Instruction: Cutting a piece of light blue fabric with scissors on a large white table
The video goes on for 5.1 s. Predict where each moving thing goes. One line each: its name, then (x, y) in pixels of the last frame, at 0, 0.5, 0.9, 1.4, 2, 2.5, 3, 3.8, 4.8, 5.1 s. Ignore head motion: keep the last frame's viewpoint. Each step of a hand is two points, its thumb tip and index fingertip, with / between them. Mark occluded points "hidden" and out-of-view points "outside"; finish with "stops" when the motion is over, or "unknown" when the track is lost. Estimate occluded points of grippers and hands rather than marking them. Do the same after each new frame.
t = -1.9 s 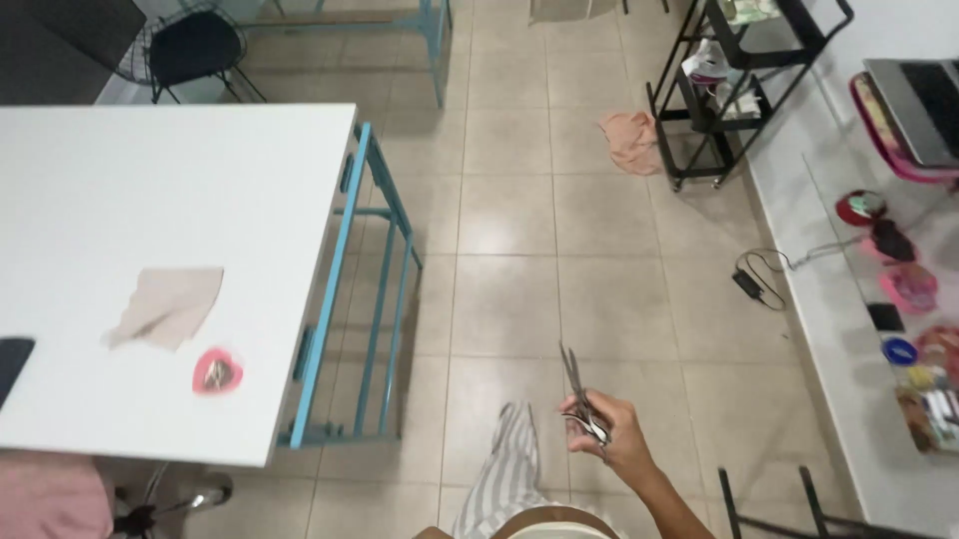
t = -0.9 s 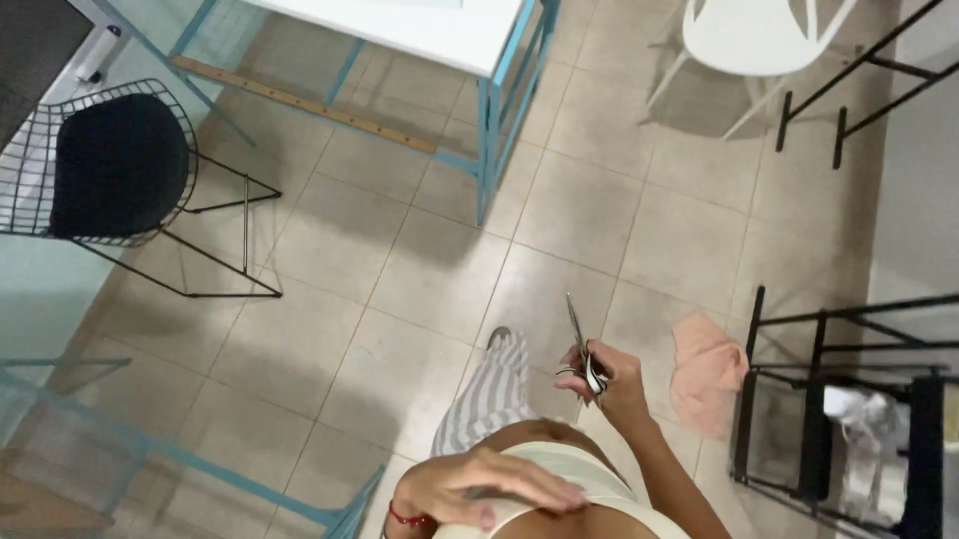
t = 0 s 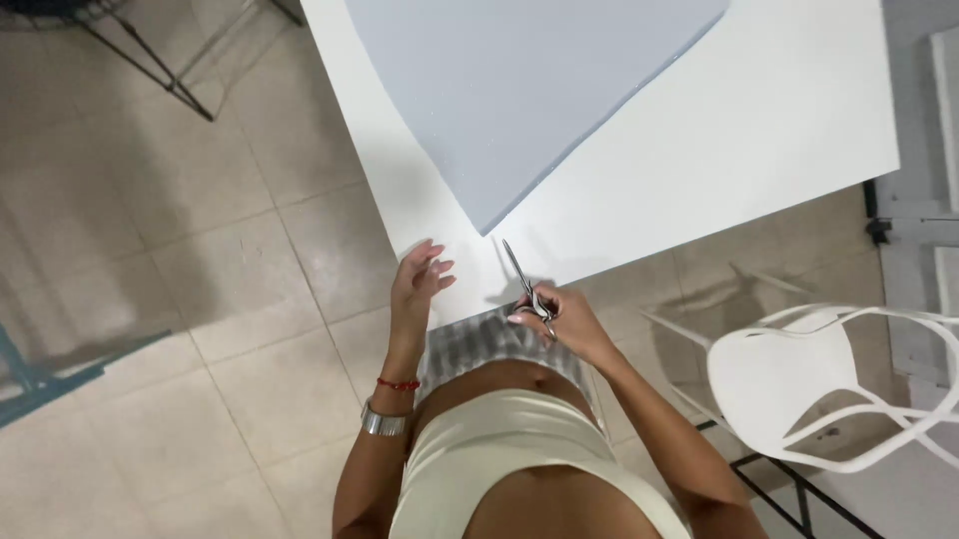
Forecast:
silver metal scissors: (529, 292) (528, 265) (523, 261) (518, 263) (519, 267) (518, 269) (514, 265) (508, 255) (501, 247) (497, 244)
left hand: (435, 265)/(431, 245) (474, 237)/(479, 240) (479, 231)/(483, 234) (484, 236)/(488, 241) (483, 235)/(487, 239) (483, 236)/(487, 241) (482, 240)/(486, 246) (482, 241)/(486, 246) (481, 245)/(482, 250) (480, 249)/(482, 254)
right hand: (514, 322)/(520, 311) (520, 288)/(524, 286) (512, 288)/(516, 281) (500, 288)/(520, 286) (500, 287)/(518, 290) (502, 291)/(524, 292) (497, 286)/(520, 287) (484, 276)/(509, 278) (499, 283)/(509, 276) (488, 277)/(507, 275)

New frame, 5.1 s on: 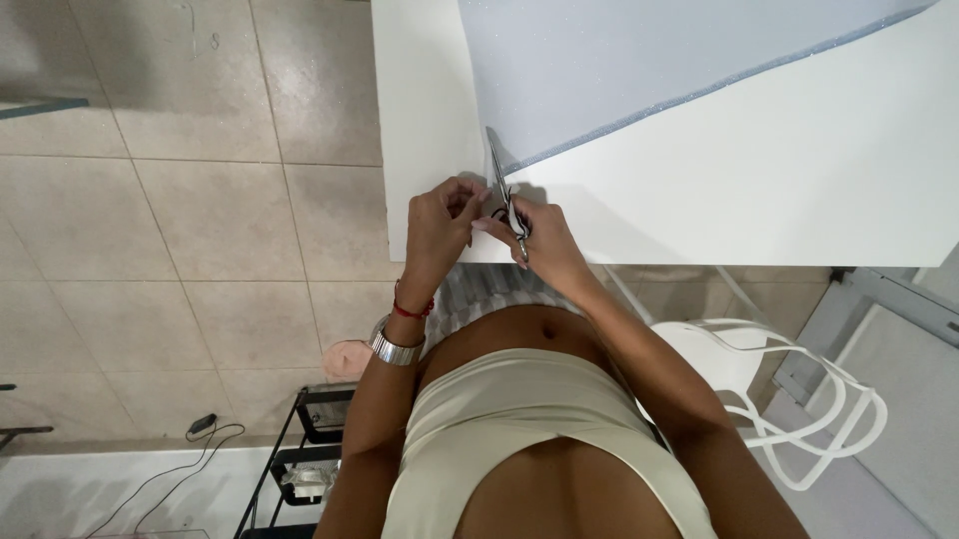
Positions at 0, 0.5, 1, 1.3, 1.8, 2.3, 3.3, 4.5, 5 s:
silver metal scissors: (508, 201) (504, 192) (504, 186) (503, 183) (504, 172) (502, 164) (497, 157) (494, 126) (493, 120)
thin light blue fabric strip: (489, 178) (486, 175) (484, 172) (484, 170) (484, 165) (480, 159) (479, 154) (478, 176) (477, 174)
left hand: (486, 194)/(485, 200) (483, 196)/(483, 202) (479, 201)/(482, 207) (476, 203)/(481, 206) (478, 205)/(482, 206) (476, 207)/(481, 204) (475, 213)/(479, 210) (477, 217)/(478, 218) (476, 218)/(478, 219)
right hand: (482, 237)/(504, 241) (473, 220)/(496, 230) (481, 223)/(496, 225) (486, 225)/(498, 224) (487, 206)/(506, 216) (483, 194)/(503, 207) (471, 181)/(492, 190) (461, 154)/(485, 170) (458, 145)/(480, 163)

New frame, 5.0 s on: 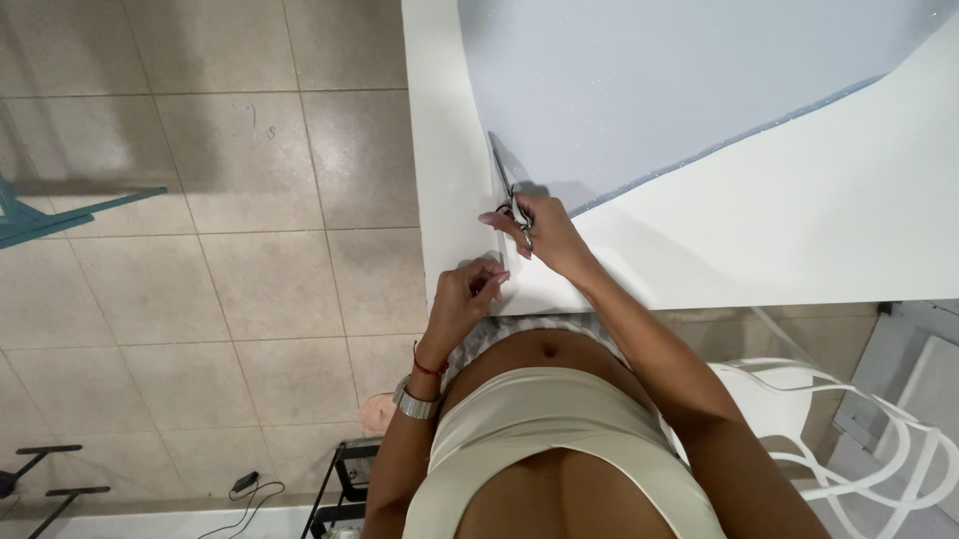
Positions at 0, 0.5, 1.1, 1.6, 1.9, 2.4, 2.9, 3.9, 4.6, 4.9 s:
silver metal scissors: (511, 196) (510, 189) (507, 179) (506, 173) (501, 163) (499, 157) (500, 153) (497, 141) (604, 191) (604, 201)
thin light blue fabric strip: (501, 240) (501, 240) (499, 233) (499, 231) (497, 227) (497, 226) (498, 225) (495, 219) (465, 174) (468, 133)
left hand: (502, 277)/(504, 277) (503, 278)/(504, 279) (503, 280)/(505, 280) (505, 280)/(506, 282) (504, 282)/(506, 281) (504, 285)/(505, 284) (504, 285)/(506, 284) (503, 282)/(504, 281) (454, 229)/(452, 226) (475, 162)/(459, 151)
right hand: (483, 219)/(503, 231) (481, 213)/(502, 223) (477, 204)/(501, 217) (475, 197)/(498, 210) (470, 189)/(497, 205) (466, 181)/(492, 197) (468, 178)/(492, 193) (468, 164)/(492, 179) (584, 218)/(602, 192) (570, 231)/(591, 210)

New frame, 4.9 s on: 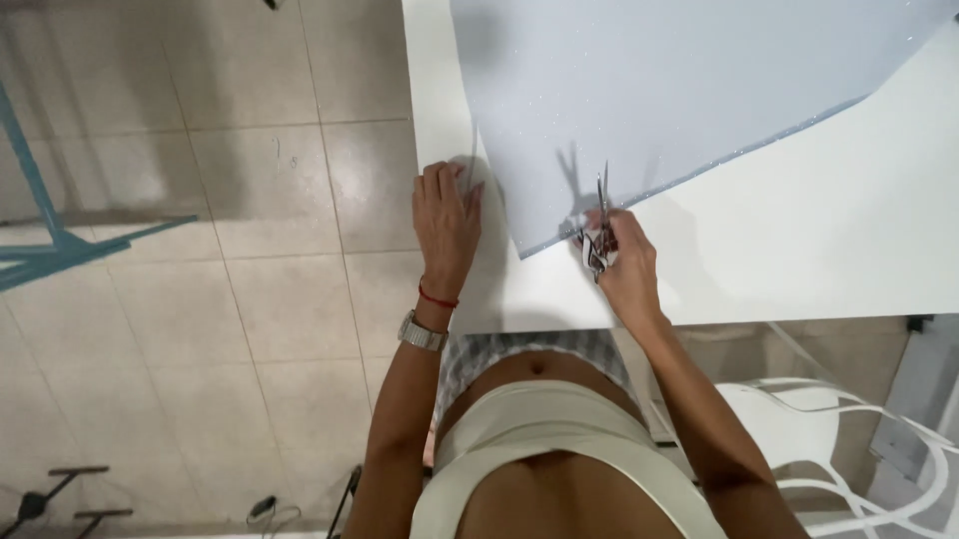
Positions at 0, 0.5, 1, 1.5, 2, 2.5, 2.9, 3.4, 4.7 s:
silver metal scissors: (602, 222) (503, 262) (481, 253) (492, 195) (494, 204) (491, 187) (488, 181) (487, 177) (477, 153)
thin light blue fabric strip: (472, 162) (448, 172) (447, 169) (441, 172) (451, 178) (458, 167) stops
left hand: (479, 188)/(463, 178) (444, 176)/(443, 167) (452, 171)/(452, 163) (444, 178)/(441, 179) (451, 186)/(448, 179) (450, 185)/(451, 178) (450, 182)/(451, 180) (449, 190)/(449, 186) (447, 201)/(442, 202)
right hand: (572, 251)/(590, 230) (470, 285)/(489, 263) (456, 265)/(469, 265) (464, 222)/(479, 220) (467, 223)/(482, 223) (462, 205)/(477, 202) (459, 200)/(473, 198) (457, 199)/(474, 201) (449, 169)/(463, 178)

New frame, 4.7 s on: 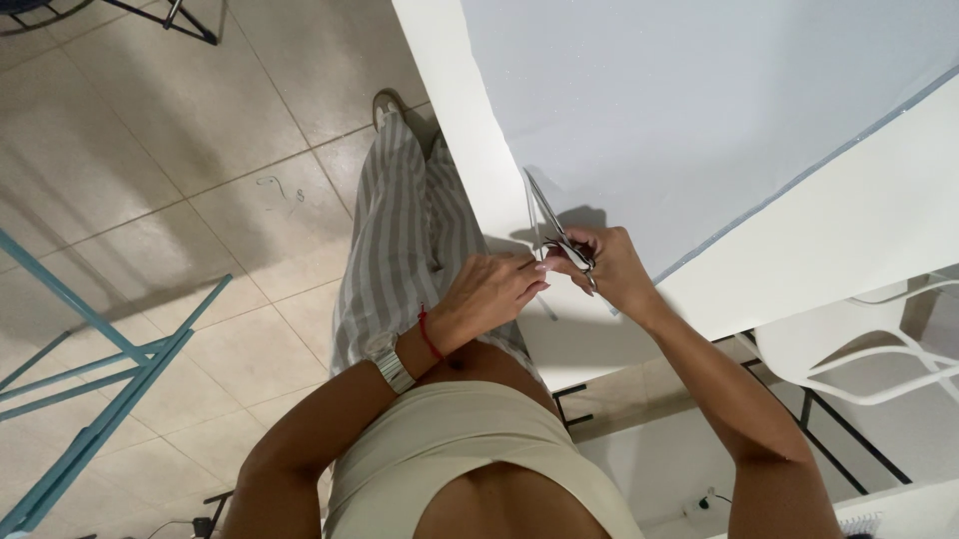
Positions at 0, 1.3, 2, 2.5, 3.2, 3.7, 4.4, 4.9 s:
silver metal scissors: (563, 237) (554, 215) (547, 202) (543, 197) (535, 188) (531, 182) (522, 166) (521, 160)
left hand: (541, 287)/(534, 285) (539, 291)/(527, 292) (539, 295)/(528, 293) (539, 292)/(526, 296) (539, 298)/(528, 299) (537, 302)/(529, 301) (537, 308)/(530, 305) (538, 312)/(528, 308)
right hand: (540, 264)/(555, 265) (527, 246)/(551, 249) (521, 231)/(540, 232) (515, 230)/(533, 232) (504, 217)/(527, 223) (498, 209)/(522, 218) (491, 193)/(517, 203) (486, 189)/(508, 196)

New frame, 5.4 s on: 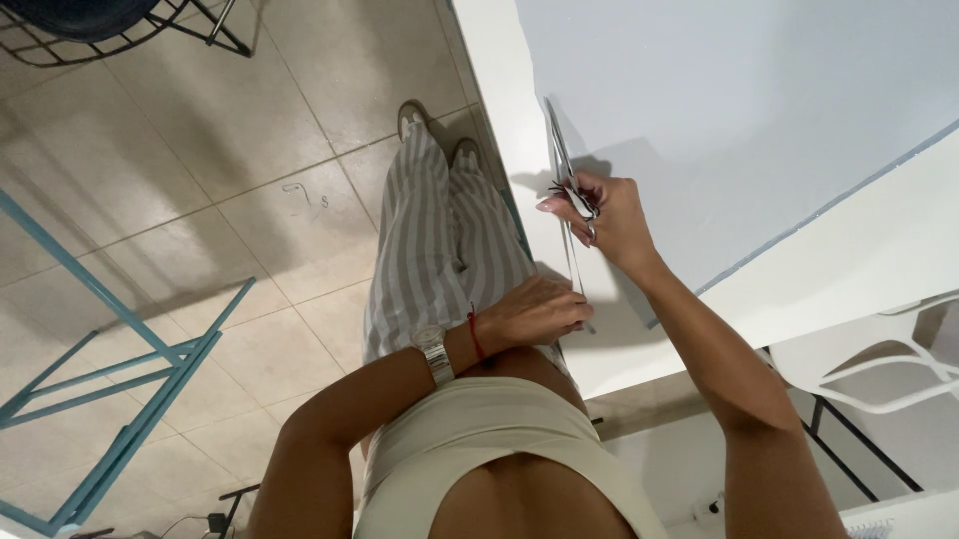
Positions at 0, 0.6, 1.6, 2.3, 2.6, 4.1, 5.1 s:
silver metal scissors: (572, 180) (569, 170) (567, 152) (563, 136) (565, 139) (599, 218) (566, 157)
thin light blue fabric strip: (571, 250) (569, 247) (569, 239) (567, 229) (567, 231) (528, 137) (532, 113)
left hand: (578, 326)/(570, 322) (578, 330)/(567, 324) (577, 338)/(565, 330) (579, 344)/(566, 335) (581, 347)/(568, 337) (545, 82)/(522, 63) (530, 77)/(517, 77)
right hand: (540, 205)/(560, 212) (532, 194)/(559, 206) (529, 174)/(559, 190) (526, 156)/(557, 174) (526, 162)/(555, 177) (560, 241)/(572, 228) (535, 185)/(542, 177)

